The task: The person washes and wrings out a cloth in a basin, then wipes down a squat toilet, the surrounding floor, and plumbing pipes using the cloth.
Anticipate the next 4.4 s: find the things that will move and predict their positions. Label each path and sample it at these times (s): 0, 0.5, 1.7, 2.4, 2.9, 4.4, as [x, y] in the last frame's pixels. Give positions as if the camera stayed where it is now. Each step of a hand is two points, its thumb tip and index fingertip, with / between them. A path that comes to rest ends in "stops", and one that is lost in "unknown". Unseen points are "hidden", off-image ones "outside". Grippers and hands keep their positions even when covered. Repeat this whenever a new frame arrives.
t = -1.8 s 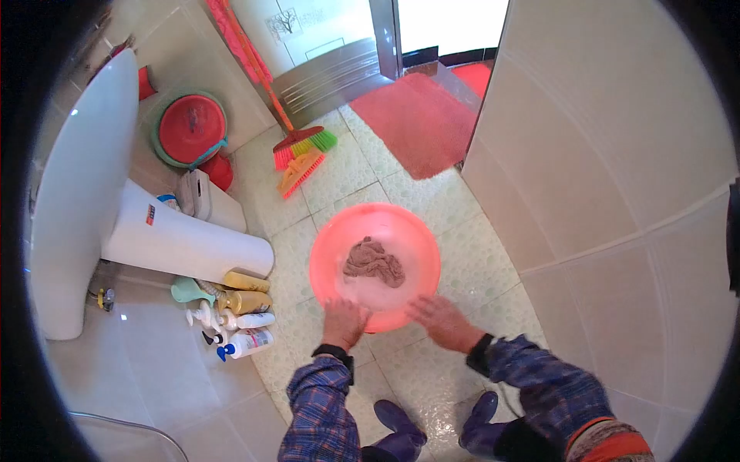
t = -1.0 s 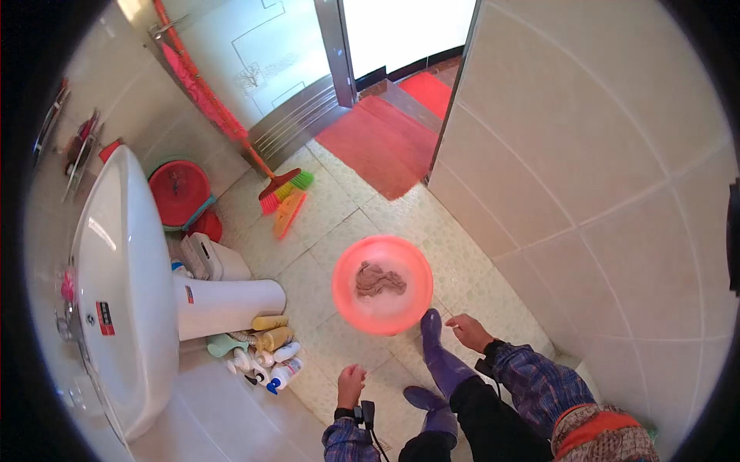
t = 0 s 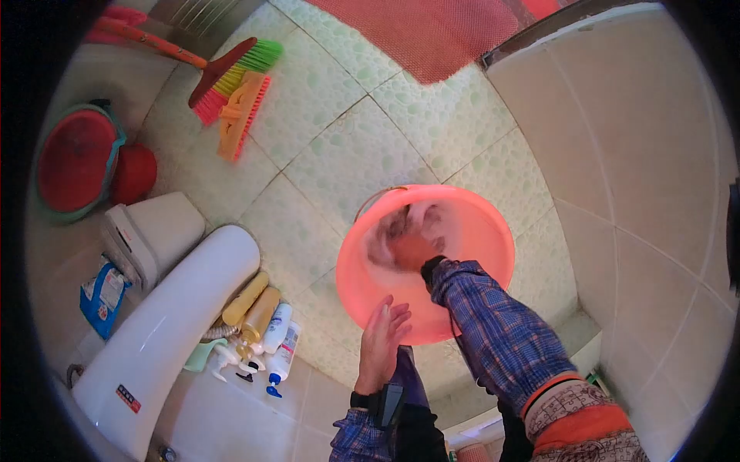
grey cleaning cloth: [402, 233] [408, 244] [399, 268] [391, 268] [403, 240] [504, 295]
left hand: [384, 308]/[393, 298] [392, 276]/[397, 270] [392, 274]/[394, 261] [396, 276]/[387, 257] [385, 296]/[386, 285] [504, 330]/[498, 320]
right hand: [403, 252]/[399, 249] [405, 275]/[401, 275] [388, 267]/[386, 258] [395, 311]/[385, 294] [414, 214]/[411, 201] [501, 299]/[499, 276]

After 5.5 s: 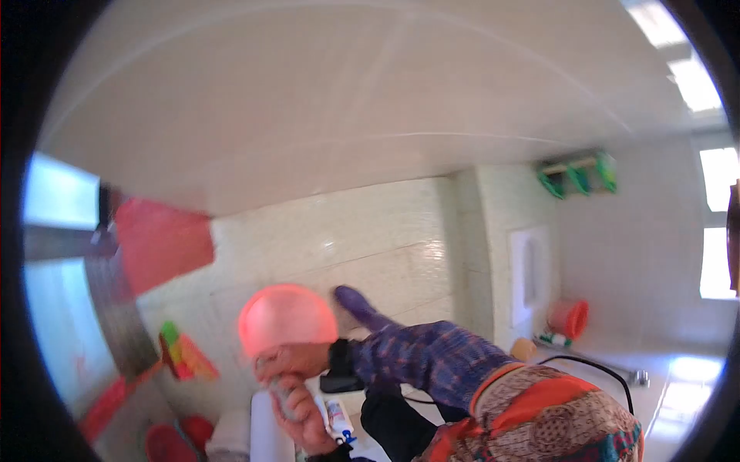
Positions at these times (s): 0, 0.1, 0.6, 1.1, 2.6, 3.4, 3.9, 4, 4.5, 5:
grey cleaning cloth: [279, 387] [283, 400] [294, 430] [283, 397] outside [289, 402] [306, 384] [309, 382] [293, 379] [301, 379]
left hand: [269, 396]/[277, 376] [281, 410]/[287, 390] [308, 428]/[314, 426] [309, 394]/[303, 389] [326, 448]/[334, 450] [320, 390]/[314, 388] [316, 380]/[314, 381] [317, 379]/[313, 380] [314, 385]/[296, 385] [322, 383]/[292, 379]
right hand: [283, 390]/[267, 381] [285, 398]/[268, 393] [279, 432]/[278, 428] [275, 405]/[272, 403] outside [262, 404]/[261, 403] [272, 375]/[271, 374] [273, 371]/[273, 370] [301, 385]/[299, 374] [303, 377]/[297, 371]

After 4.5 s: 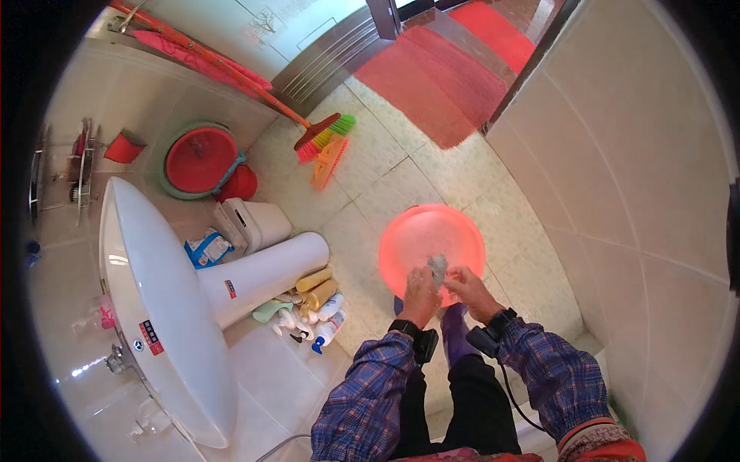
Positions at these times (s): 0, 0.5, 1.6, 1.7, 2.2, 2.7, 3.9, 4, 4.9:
grey cleaning cloth: [437, 270] [471, 280] [428, 251] [414, 257] [450, 286] [452, 284] [421, 255] [416, 253] [408, 254]
left hand: [436, 292]/[431, 275] [478, 301]/[467, 272] [417, 233]/[427, 238] [401, 231]/[411, 237] [288, 256]/[278, 239] [273, 245]/[273, 246] [401, 254]/[407, 254] [398, 250]/[404, 251] [376, 253]/[374, 246]
right hand: [445, 281]/[445, 274] [476, 281]/[471, 273] [431, 281]/[434, 265] [432, 272]/[432, 259] [456, 294]/[459, 289] [460, 292]/[461, 288] [427, 260]/[430, 248] [424, 261]/[429, 247] [411, 260]/[404, 251]

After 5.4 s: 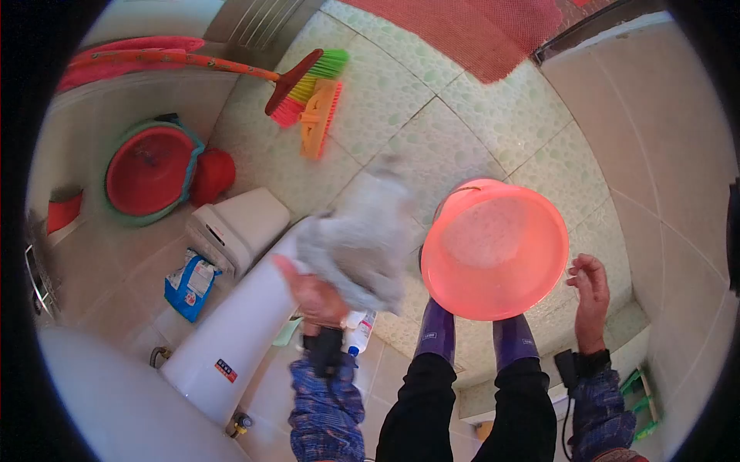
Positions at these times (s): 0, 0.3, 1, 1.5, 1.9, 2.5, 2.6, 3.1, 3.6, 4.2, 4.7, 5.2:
grey cleaning cloth: [358, 245] [315, 204] [307, 242] [267, 288] [302, 257] [321, 229] [319, 230] [309, 243] [303, 244] [241, 323] [305, 377] [632, 427]
left hand: [273, 259]/[320, 220] [322, 217]/[321, 207] [319, 260]/[318, 240] [280, 307]/[269, 279] [310, 274]/[314, 255] [330, 238]/[331, 224] [327, 244]/[329, 230] [318, 256]/[320, 242] [315, 260]/[319, 241] [258, 337]/[254, 314] [306, 389]/[296, 374] [622, 459]/[639, 422]
right hand: [582, 274]/[580, 260] [579, 279]/[576, 272] [587, 307]/[584, 303] [598, 319]/[593, 314] [574, 278]/[574, 260] [557, 271]/[558, 254] [555, 270]/[558, 252] [558, 272]/[560, 254] [557, 272]/[559, 256] [608, 328]/[607, 309] [629, 370]/[629, 355] [635, 442]/[635, 398]

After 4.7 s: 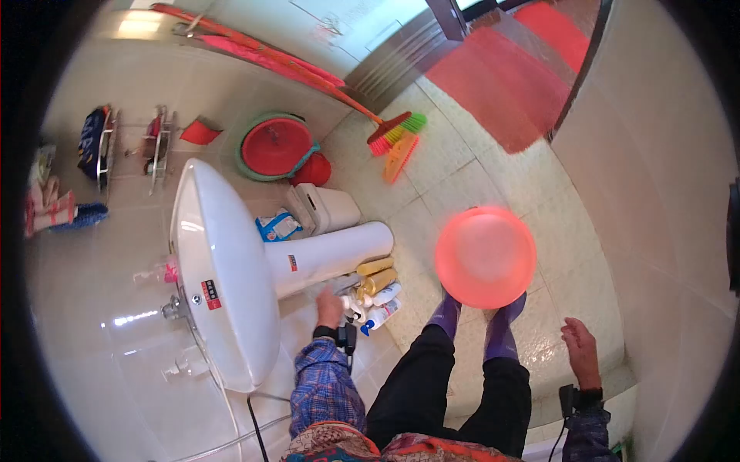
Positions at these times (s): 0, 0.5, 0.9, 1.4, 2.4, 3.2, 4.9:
grey cleaning cloth: [341, 285] [513, 267] [543, 267] [566, 236] [697, 283] [695, 271] hidden
left hand: [338, 293]/[336, 283] [517, 304]/[532, 290] [562, 290]/[564, 263] [589, 256]/[596, 237] unknown
right hand: [567, 334]/[567, 321] [528, 297]/[525, 272] [595, 274]/[569, 252] [631, 273]/[603, 269] [695, 376]/[695, 361] [659, 323]/[656, 317] unknown

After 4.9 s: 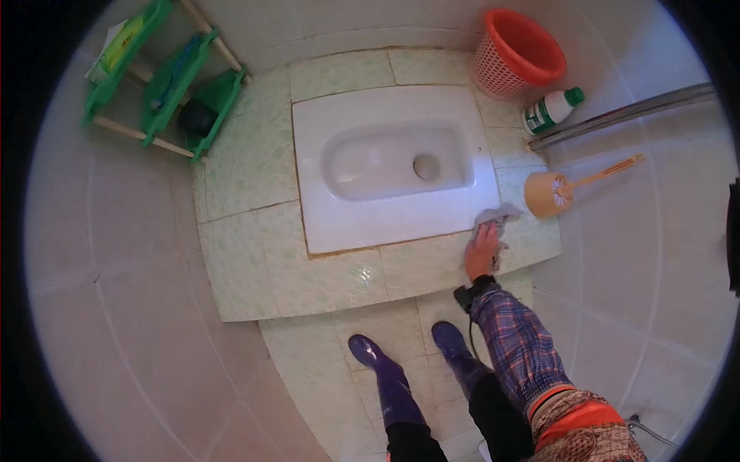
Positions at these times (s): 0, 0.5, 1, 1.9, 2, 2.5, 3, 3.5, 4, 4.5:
grey cleaning cloth: hidden hidden [433, 267] [412, 278] stops

